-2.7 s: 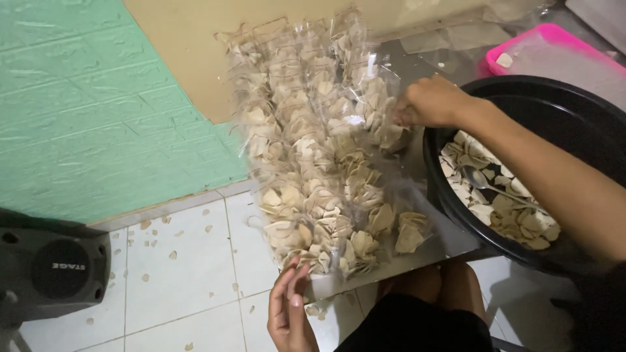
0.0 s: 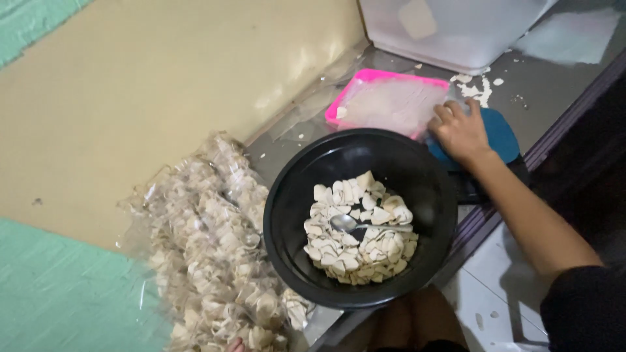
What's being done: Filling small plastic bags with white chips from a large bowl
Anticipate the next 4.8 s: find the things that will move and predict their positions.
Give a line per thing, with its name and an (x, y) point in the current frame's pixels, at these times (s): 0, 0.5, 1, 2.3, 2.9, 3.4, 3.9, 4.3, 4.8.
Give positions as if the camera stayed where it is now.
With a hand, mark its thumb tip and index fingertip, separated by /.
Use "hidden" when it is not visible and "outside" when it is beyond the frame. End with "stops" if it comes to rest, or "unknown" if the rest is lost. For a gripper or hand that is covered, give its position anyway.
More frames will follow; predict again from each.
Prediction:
small clear plastic bag: (430, 110) (428, 115) (315, 179) (324, 177) (326, 176) (316, 178) (318, 171) (323, 166) (305, 166)
right hand: (432, 125)/(434, 125) (455, 100)/(450, 101) (349, 174)/(346, 171) (329, 160)/(328, 157) (333, 156)/(333, 150) (309, 171)/(337, 196) (331, 143)/(317, 166) (336, 150)/(320, 168) (330, 138)/(322, 115)

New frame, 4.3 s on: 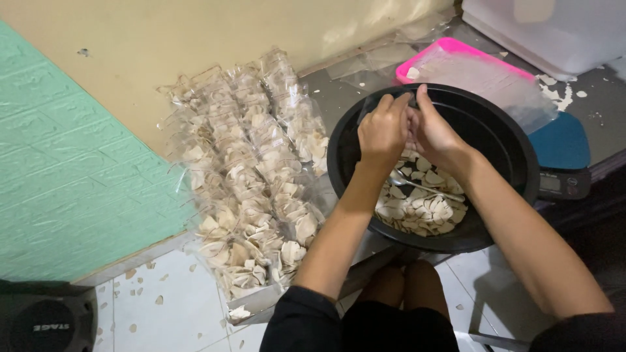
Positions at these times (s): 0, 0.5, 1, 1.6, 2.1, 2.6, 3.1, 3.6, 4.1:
small clear plastic bag: (403, 110) (408, 97) (393, 89) (390, 75) (379, 78) (400, 81) (386, 90) (373, 103) (378, 118)
metal spoon: (419, 186) (419, 186) (419, 186) (419, 186) (419, 186) (419, 186) (419, 186) (419, 186) (405, 181)
left hand: (404, 108)/(407, 96) (415, 96)/(409, 78) (386, 84)/(394, 70) (379, 83)/(388, 77) (353, 87)/(366, 75) (372, 83)/(383, 77) (384, 77)/(398, 68) (367, 84)/(345, 70) (360, 92)/(349, 78)
right hand: (425, 96)/(390, 114) (466, 69)/(441, 53) (446, 70)/(409, 67) (448, 66)/(408, 71) (450, 74)/(406, 91) (458, 64)/(404, 78) (449, 66)/(397, 67) (430, 83)/(397, 115) (416, 188)/(421, 178)

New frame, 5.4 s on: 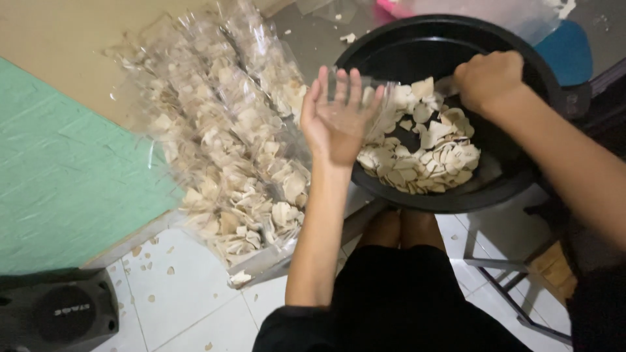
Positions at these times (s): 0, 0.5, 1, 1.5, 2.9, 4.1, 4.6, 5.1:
small clear plastic bag: (354, 106) (357, 100) (359, 102) (362, 99) (361, 90) (359, 94) (358, 94) (355, 91)
metal spoon: (450, 86) (418, 96) (411, 95) (402, 95) (430, 87) (416, 98) (405, 100) (420, 73)
right hand: (471, 84)/(467, 79) (428, 107)/(423, 114) (406, 116)/(402, 95) (394, 115)/(414, 115) (456, 79)/(452, 70) (406, 107)/(464, 115) (392, 115)/(458, 111) (431, 61)/(472, 57)

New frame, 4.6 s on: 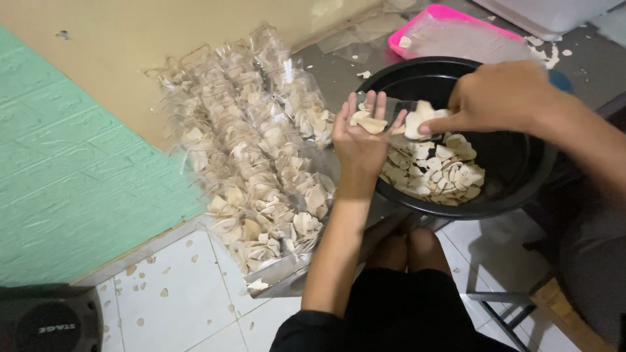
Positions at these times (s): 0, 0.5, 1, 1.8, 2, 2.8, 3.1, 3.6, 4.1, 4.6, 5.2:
metal spoon: (432, 119) (444, 99) (433, 124) (422, 132) (419, 134) (467, 123) (425, 114) (423, 82) (396, 91) (437, 124) (429, 138)
left hand: (344, 108)/(351, 92) (348, 106)/(343, 96) (344, 106)/(344, 92) (344, 106)/(347, 90) (344, 106)/(346, 91) (344, 106)/(346, 92) (329, 108)/(346, 93) (333, 107)/(355, 104) (347, 106)/(373, 83) (350, 106)/(364, 88) (349, 106)/(363, 90)
right hand: (417, 134)/(473, 134) (450, 92)/(484, 91) (453, 122)/(446, 121) (384, 151)/(412, 137) (400, 148)/(447, 144) (460, 125)/(500, 128) (404, 119)/(464, 124) (449, 71)/(451, 69) (422, 89)/(402, 79) (457, 118)/(466, 125) (438, 135)/(432, 144)

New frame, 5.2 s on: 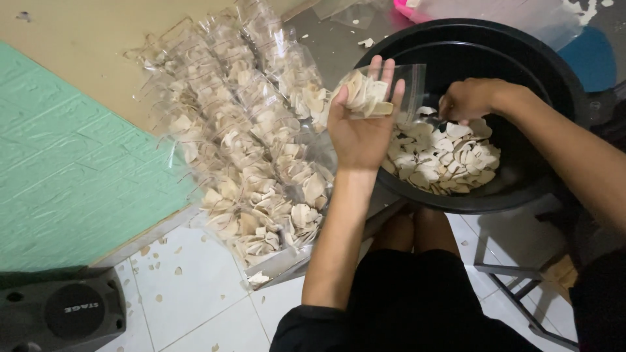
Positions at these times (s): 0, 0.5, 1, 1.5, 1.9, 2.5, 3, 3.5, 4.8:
metal spoon: (438, 117) (478, 82) (468, 26) (472, 60) (457, 100) (449, 123) (422, 118) (446, 103) (457, 66)
left hand: (346, 89)/(361, 69) (345, 91)/(361, 65) (348, 87)/(369, 67) (346, 85)/(370, 65) (343, 87)/(366, 66) (345, 84)/(352, 73) (342, 84)/(344, 76) (344, 84)/(345, 74) (338, 85)/(361, 66)
right hand: (448, 114)/(441, 123) (510, 75)/(496, 79) (498, 10)/(498, 10) (507, 47)/(505, 57) (483, 94)/(475, 88) (462, 119)/(459, 119) (436, 115)/(446, 112) (469, 89)/(475, 90) (481, 54)/(484, 57)

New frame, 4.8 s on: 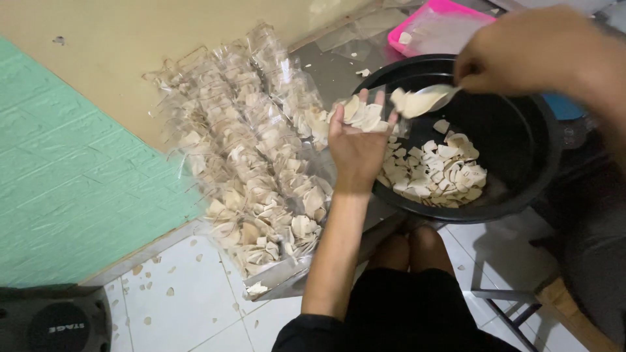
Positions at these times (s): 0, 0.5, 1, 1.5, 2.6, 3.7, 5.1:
small clear plastic bag: (370, 114) (376, 113) (385, 121) (416, 153) (402, 155) (327, 132) (331, 140)
metal spoon: (445, 94) (458, 133) hidden hidden hidden (422, 163) (422, 163)
left hand: (340, 108)/(360, 92) (339, 111)/(367, 86) (340, 132)/(374, 101) (382, 162)/(398, 161) (397, 199)/(383, 163) (344, 201)/(351, 188) (457, 167)/(469, 156)
right hand: (464, 84)/(468, 86) (479, 133)/(479, 129) (444, 138)/(431, 93) (469, 136)/(459, 133) (437, 118)/(423, 111) (327, 119)/(332, 126) (558, 77)/(558, 64)

